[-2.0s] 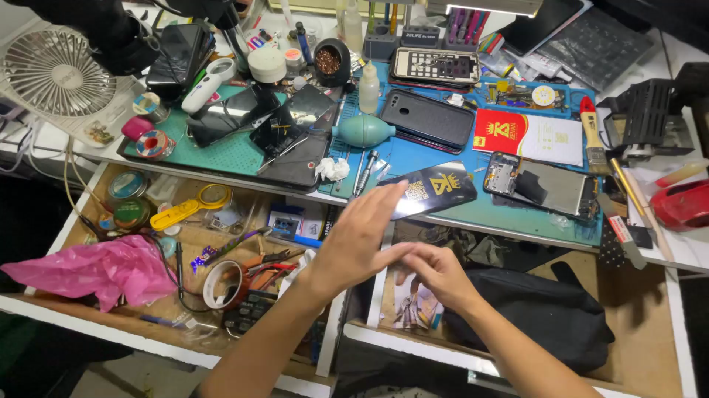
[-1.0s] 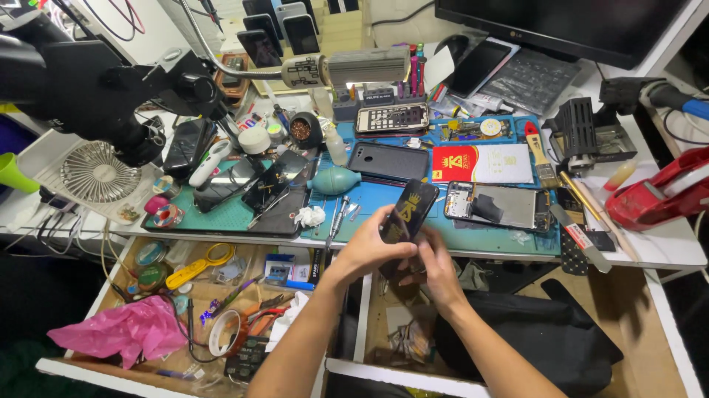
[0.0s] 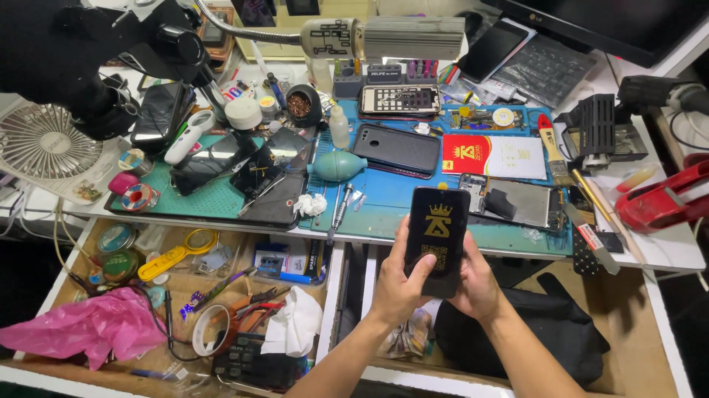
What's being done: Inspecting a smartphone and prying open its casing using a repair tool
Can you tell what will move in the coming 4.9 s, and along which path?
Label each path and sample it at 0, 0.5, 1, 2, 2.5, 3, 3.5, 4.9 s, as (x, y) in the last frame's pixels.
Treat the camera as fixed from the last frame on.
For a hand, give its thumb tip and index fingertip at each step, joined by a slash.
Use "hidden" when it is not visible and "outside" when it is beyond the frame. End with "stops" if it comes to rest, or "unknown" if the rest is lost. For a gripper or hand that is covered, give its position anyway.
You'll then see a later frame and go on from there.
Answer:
black smartphone with gold crown logo film: (435, 241) (444, 238) (444, 235) (426, 234) (432, 231) (425, 228) (424, 227) (412, 228)
left hand: (432, 262)/(409, 220) (415, 251)/(415, 211) (416, 283)/(413, 209) (410, 250)/(406, 210) (418, 277)/(406, 203) (405, 271)/(402, 204) (405, 275)/(400, 206) (405, 242)/(408, 225)
right hand: (472, 230)/(422, 237) (475, 222)/(421, 234) (477, 222)/(423, 235) (455, 230)/(412, 234) (465, 226)/(413, 237) (451, 227)/(413, 234) (449, 232)/(418, 228) (444, 250)/(421, 215)

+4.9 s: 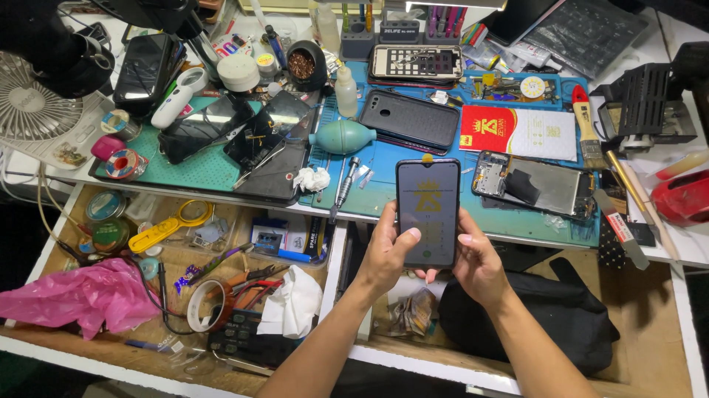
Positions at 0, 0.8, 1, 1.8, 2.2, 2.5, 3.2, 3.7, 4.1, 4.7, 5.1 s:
black smartphone with gold crown logo film: (428, 213) (426, 213) (437, 212) (435, 212) (436, 212) (437, 213) (412, 215) (413, 215) (424, 213) (413, 216) (413, 215)
left hand: (418, 229)/(422, 209) (425, 225)/(418, 214) (427, 245)/(431, 207) (423, 245)/(429, 205) (426, 246)/(430, 206) (427, 245)/(431, 206) (426, 230)/(406, 215) (425, 231)/(407, 215) (422, 234)/(418, 204) (428, 231)/(413, 214) (420, 231)/(409, 217)
right hand: (461, 239)/(436, 198) (447, 245)/(434, 204) (451, 223)/(442, 205) (457, 221)/(440, 207) (452, 220)/(441, 209) (452, 219)/(442, 210) (453, 231)/(418, 209) (452, 231)/(418, 208) (465, 228)/(430, 205) (453, 235)/(420, 208) (454, 235)/(420, 208)

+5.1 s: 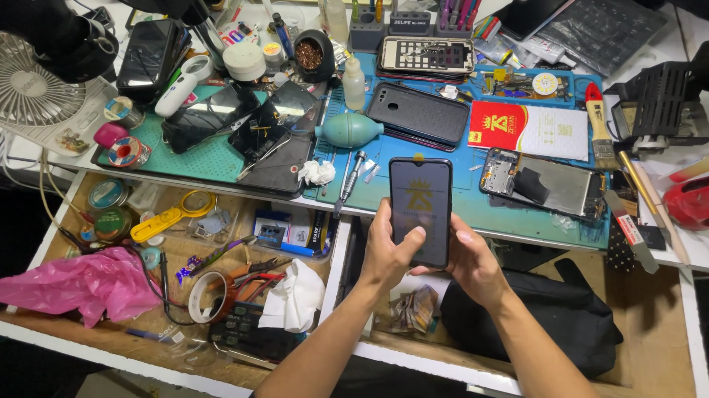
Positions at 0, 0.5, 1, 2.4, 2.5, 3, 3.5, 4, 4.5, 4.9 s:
black smartphone with gold crown logo film: (420, 212) (421, 213) (420, 213) (419, 213) (424, 210) (435, 207) (434, 208) (433, 208) (432, 208) (418, 202)
left hand: (427, 228)/(415, 214) (438, 235)/(421, 217) (430, 229)/(414, 215) (432, 227)/(414, 211) (422, 225)/(420, 207) (421, 226)/(419, 184) (424, 227)/(421, 186) (421, 226)/(421, 186) (422, 226)/(421, 186) (412, 219)/(405, 180)
right hand: (461, 233)/(427, 204) (460, 235)/(427, 206) (460, 235)/(426, 204) (451, 231)/(424, 205) (456, 227)/(430, 203) (467, 221)/(442, 196) (465, 222)/(440, 200) (469, 222)/(437, 198) (468, 224)/(436, 198) (451, 240)/(448, 190)

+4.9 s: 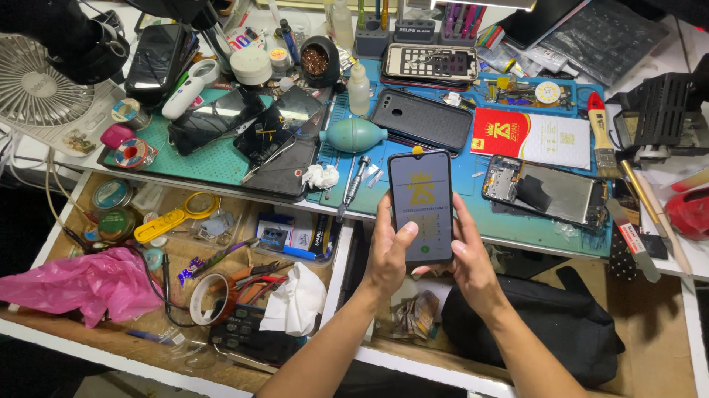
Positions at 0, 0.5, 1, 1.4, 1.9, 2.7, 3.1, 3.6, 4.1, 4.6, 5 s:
black smartphone with gold crown logo film: (422, 207) (424, 211) (420, 214) (420, 216) (437, 216) (440, 215) (439, 216) (444, 214) (442, 214) (437, 216) (437, 217)
left hand: (416, 223)/(410, 185) (424, 235)/(391, 185) (409, 231)/(386, 183) (413, 232)/(386, 184) (421, 262)/(411, 178) (416, 231)/(410, 181) (421, 254)/(413, 183) (424, 268)/(418, 181) (412, 254)/(415, 183) (420, 221)/(431, 199) (421, 221)/(430, 203)
right hand: (455, 245)/(451, 195) (446, 255)/(456, 197) (446, 266)/(453, 203) (440, 265)/(449, 202) (469, 227)/(447, 203) (469, 224)/(450, 202) (468, 226)/(447, 205) (475, 223)/(452, 203) (479, 230)/(447, 204) (475, 241)/(443, 207) (474, 242)/(441, 208)

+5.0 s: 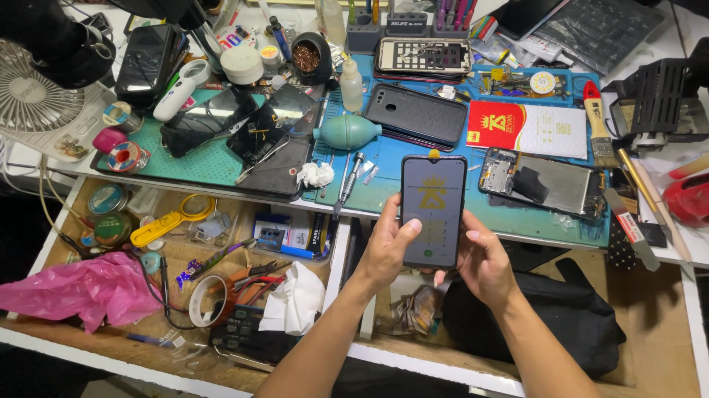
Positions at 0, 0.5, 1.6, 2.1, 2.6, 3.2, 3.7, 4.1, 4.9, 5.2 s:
left hand: (416, 216)/(425, 199) (417, 216)/(424, 196) (431, 227)/(413, 203) stops
right hand: (470, 236)/(436, 203) (469, 237)/(435, 203) (461, 242)/(430, 207) stops

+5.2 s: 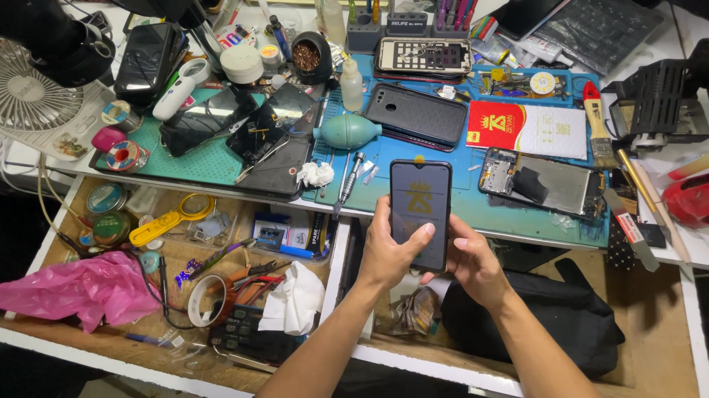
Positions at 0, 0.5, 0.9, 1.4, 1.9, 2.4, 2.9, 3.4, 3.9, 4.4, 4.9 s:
black smartphone with gold crown logo film: (420, 214) (420, 215) (420, 214) (420, 214) (437, 211) stops
left hand: (431, 231)/(412, 206) (432, 232)/(411, 204) (431, 231)/(410, 204) (434, 232)/(410, 205) (422, 231)/(421, 180) (423, 227)/(419, 181) (423, 229)/(421, 183) (421, 234)/(421, 180) (418, 232)/(422, 180) (420, 234)/(420, 179) (420, 242)/(420, 179)
right hand: (456, 245)/(426, 207) (457, 246)/(427, 209) (457, 246)/(427, 208) (457, 245)/(428, 209) (472, 234)/(440, 200) stops

